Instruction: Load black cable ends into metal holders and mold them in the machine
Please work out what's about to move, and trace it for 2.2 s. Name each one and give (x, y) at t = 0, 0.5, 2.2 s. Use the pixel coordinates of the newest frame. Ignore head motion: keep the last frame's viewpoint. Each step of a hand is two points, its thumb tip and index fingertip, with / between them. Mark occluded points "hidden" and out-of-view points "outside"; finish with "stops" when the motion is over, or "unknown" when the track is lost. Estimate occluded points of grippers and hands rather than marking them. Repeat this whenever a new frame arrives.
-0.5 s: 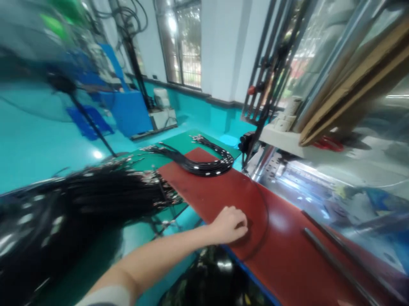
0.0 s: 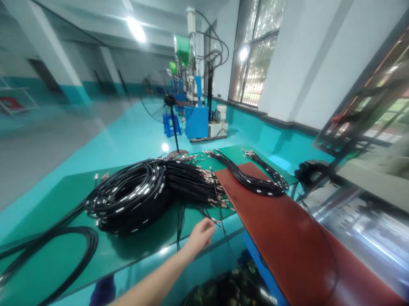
single black cable: (336, 268) (316, 214) (331, 226)
single black cable: hidden (217, 200) (311, 230)
left hand: (217, 225)/(216, 228) (218, 201)/(216, 203) (330, 238)/(312, 236)

